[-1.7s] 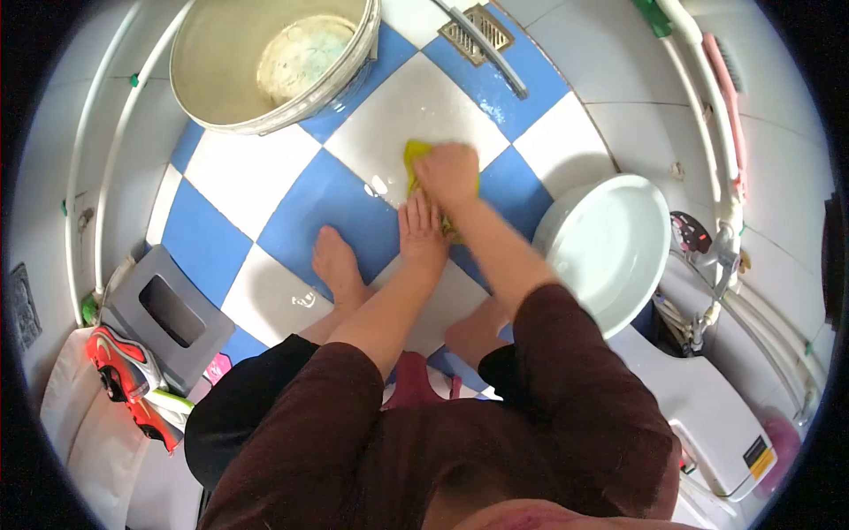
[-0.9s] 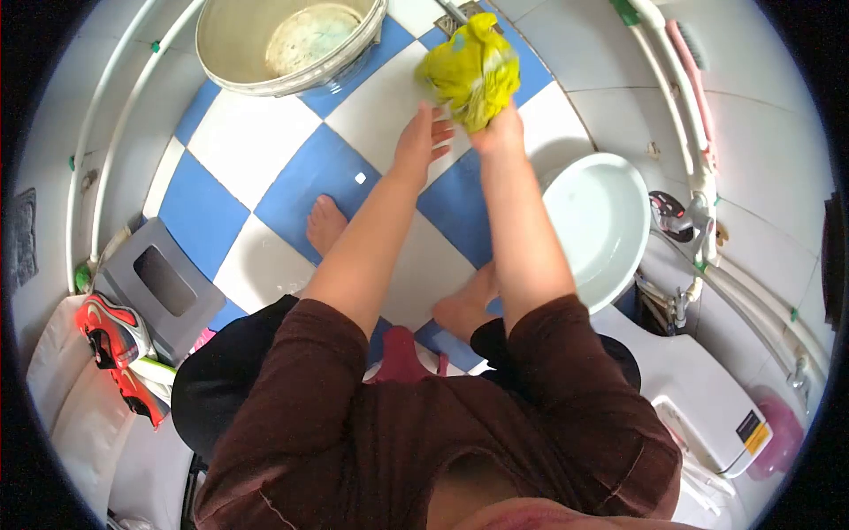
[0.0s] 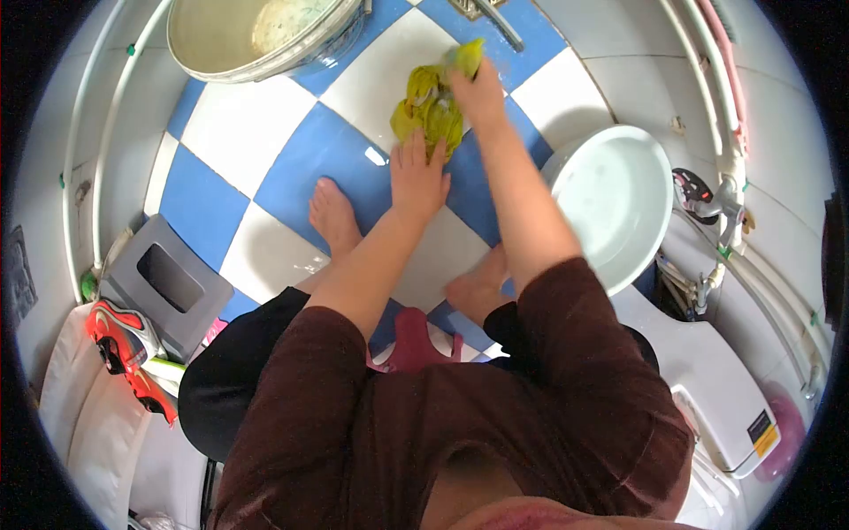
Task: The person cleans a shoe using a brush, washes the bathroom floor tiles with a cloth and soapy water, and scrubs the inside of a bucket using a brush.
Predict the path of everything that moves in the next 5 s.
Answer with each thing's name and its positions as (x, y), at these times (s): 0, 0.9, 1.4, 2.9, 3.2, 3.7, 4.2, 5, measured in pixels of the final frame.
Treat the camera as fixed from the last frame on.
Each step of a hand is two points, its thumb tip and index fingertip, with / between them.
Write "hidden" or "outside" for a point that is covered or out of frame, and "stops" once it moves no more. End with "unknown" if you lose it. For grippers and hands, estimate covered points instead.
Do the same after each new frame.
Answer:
yellow cloth: (431, 109) (408, 110) (412, 116) (419, 103) (435, 96) (444, 105) (439, 105) (444, 118)
left hand: (446, 173)/(441, 140) (442, 185)/(439, 142) (442, 186)/(439, 143) (440, 193)/(437, 150) (445, 182)/(437, 144) (423, 113)/(397, 96) (444, 186)/(441, 154) (439, 185)/(440, 153)
right hand: (451, 70)/(462, 65) (417, 106)/(428, 97) (406, 104)/(421, 106) (415, 100)/(420, 103) (471, 3)/(461, 10) (462, 119)/(476, 114) (430, 111)/(440, 109) (411, 119)/(424, 121)

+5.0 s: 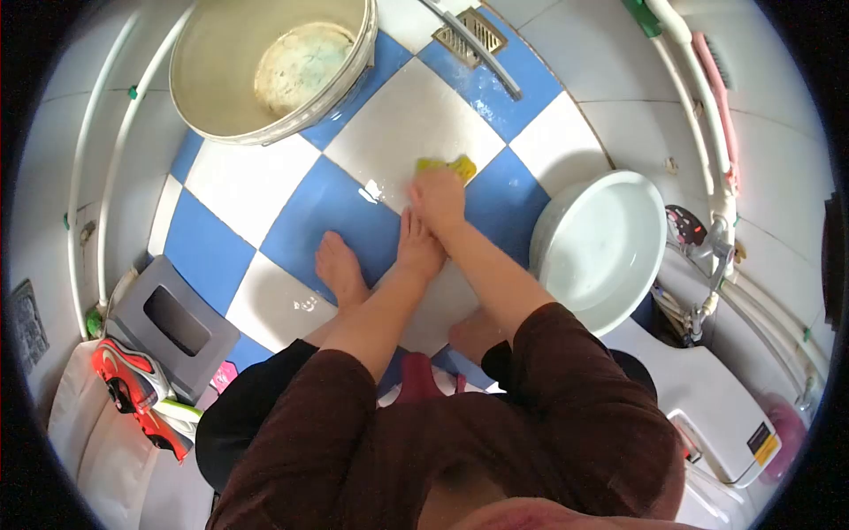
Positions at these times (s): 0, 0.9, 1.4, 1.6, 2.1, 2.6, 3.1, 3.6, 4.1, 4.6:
yellow cloth: (446, 172) (432, 179) (433, 191) (434, 173) (446, 132) (418, 165) (445, 155) (445, 160) (441, 154) (442, 153)
left hand: (441, 238)/(442, 206) (442, 234)/(441, 202) (438, 234)/(437, 198) (443, 229)/(441, 195) (435, 175)/(410, 160) (439, 207)/(425, 175) (435, 204)/(415, 179) (476, 182)/(483, 165) (476, 163)/(483, 157) (464, 165)/(474, 157)
right hand: (414, 175)/(426, 176) (418, 118)/(429, 125) (420, 130)/(431, 131) (432, 133)/(439, 136) (459, 148)/(466, 143) (416, 165)/(425, 158) (462, 91)/(468, 100) (483, 146)/(480, 154) (480, 157)/(470, 162) (480, 151)/(473, 148)

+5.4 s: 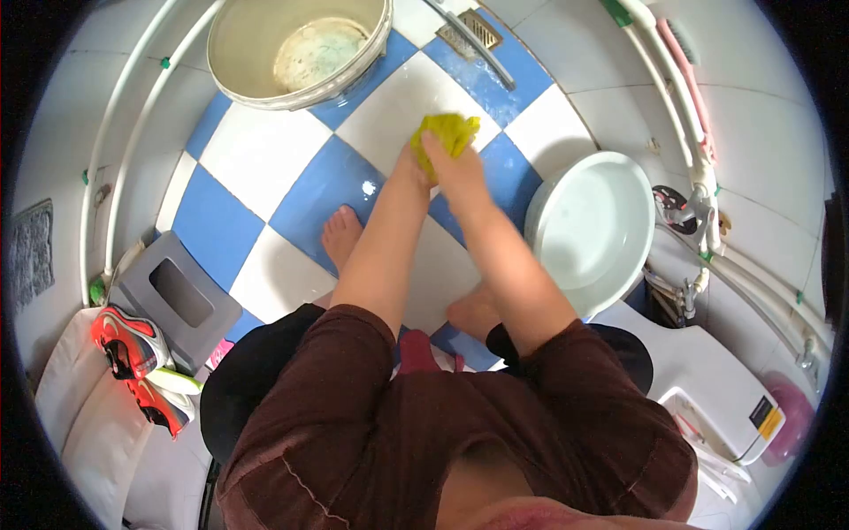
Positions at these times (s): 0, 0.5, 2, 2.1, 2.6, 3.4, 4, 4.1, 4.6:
yellow cloth: (444, 136) (454, 113) (428, 147) (453, 139) (446, 142) (450, 158) (447, 163) (463, 152) (433, 154)
left hand: (437, 118)/(459, 117) (455, 124)/(469, 119) (423, 110)/(434, 117) (430, 119)/(438, 122) (440, 124)/(442, 131) (434, 124)/(451, 128) (439, 120)/(445, 126) (445, 116)/(449, 120) (425, 127)/(441, 132)
right hand: (430, 135)/(449, 119) (464, 110)/(465, 101) (430, 124)/(442, 129) (463, 96)/(464, 109) (454, 123)/(453, 131) (457, 107)/(456, 122) (447, 129)/(457, 136) (475, 114)/(466, 126) (442, 127)/(444, 137)

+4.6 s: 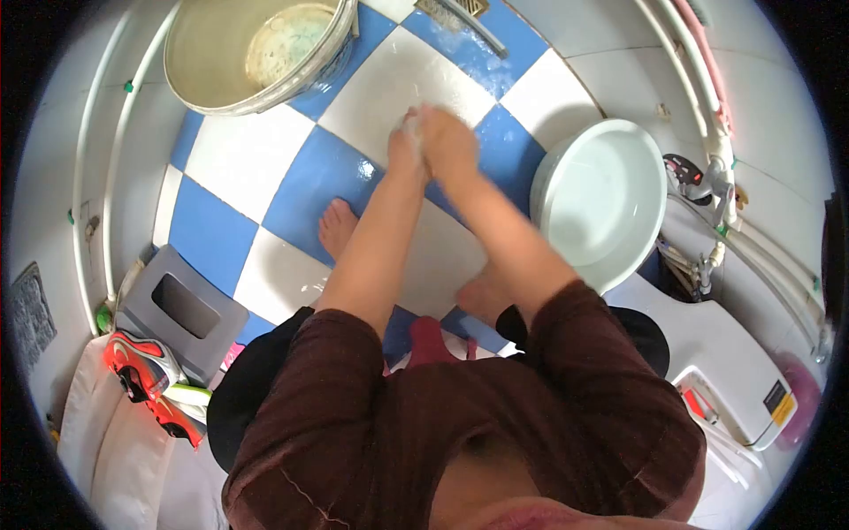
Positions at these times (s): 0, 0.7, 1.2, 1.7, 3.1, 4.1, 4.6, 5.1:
yellow cloth: (422, 136) (436, 153) (409, 140) (440, 101) (413, 99) (423, 119) (459, 147) (571, 263)
left hand: (410, 107)/(429, 110) (406, 110)/(421, 112) (399, 111)/(424, 108) (399, 93)/(413, 90) (337, 114)/(371, 85) (444, 165)/(427, 130) (440, 135)/(466, 142) (580, 234)/(595, 225)
right hand: (427, 107)/(431, 116) (437, 82)/(436, 92) (416, 106)/(412, 119) (469, 104)/(459, 86) (481, 97)/(468, 74) (435, 82)/(442, 90) (443, 223)/(462, 199) (624, 254)/(611, 252)

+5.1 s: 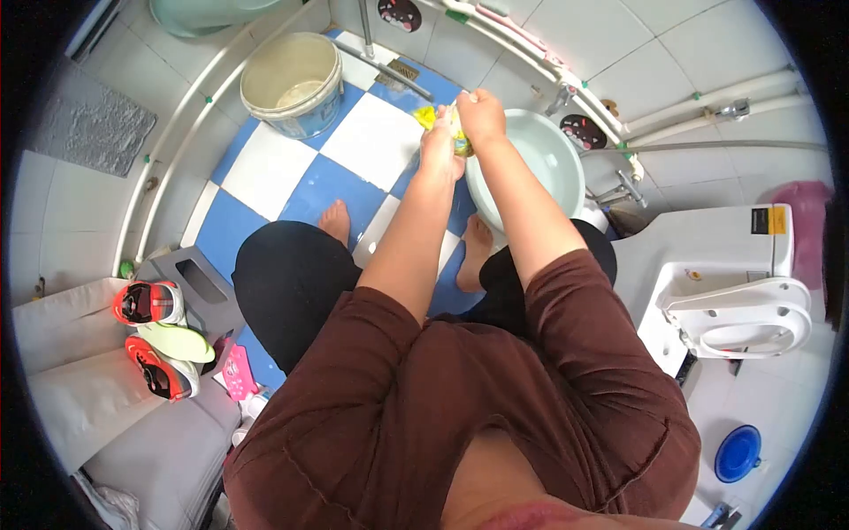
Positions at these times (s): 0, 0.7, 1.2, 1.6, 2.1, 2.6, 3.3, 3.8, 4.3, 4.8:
yellow cloth: (446, 126) (420, 104) (448, 102) (451, 113) (439, 84) (431, 97) (439, 120) (452, 108) (437, 114) (407, 107)
left hand: (438, 104)/(454, 110) (424, 98)/(444, 98) (427, 89)/(445, 89) (435, 96)/(424, 75) (410, 92)/(430, 111) (423, 93)/(444, 96) (431, 97)/(443, 98) (433, 86)/(450, 95) (415, 97)/(425, 101) (395, 91)/(411, 93)
right hand: (457, 98)/(462, 111) (435, 100)/(441, 107) (455, 95)/(460, 103) (450, 88)/(451, 92) (439, 85)/(442, 73) (432, 98)/(444, 100) (448, 91)/(447, 94) (455, 78)/(457, 94) (439, 88)/(443, 101) (408, 105)/(418, 104)

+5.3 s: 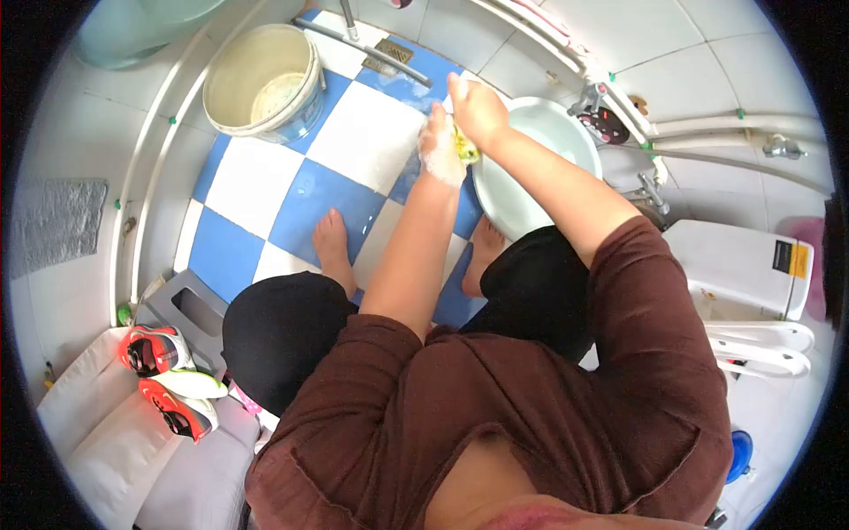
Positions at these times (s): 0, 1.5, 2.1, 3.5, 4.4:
yellow cloth: (463, 143) (439, 97) (426, 81) (453, 109) (458, 122)
left hand: (429, 105)/(455, 98) (393, 89)/(407, 80) (398, 81)/(411, 67) (403, 95)/(444, 98) (436, 101)/(452, 106)
right hand: (451, 80)/(453, 104) (483, 53)/(478, 74) (451, 90)/(448, 83) (477, 122)/(460, 114) (452, 96)/(454, 91)

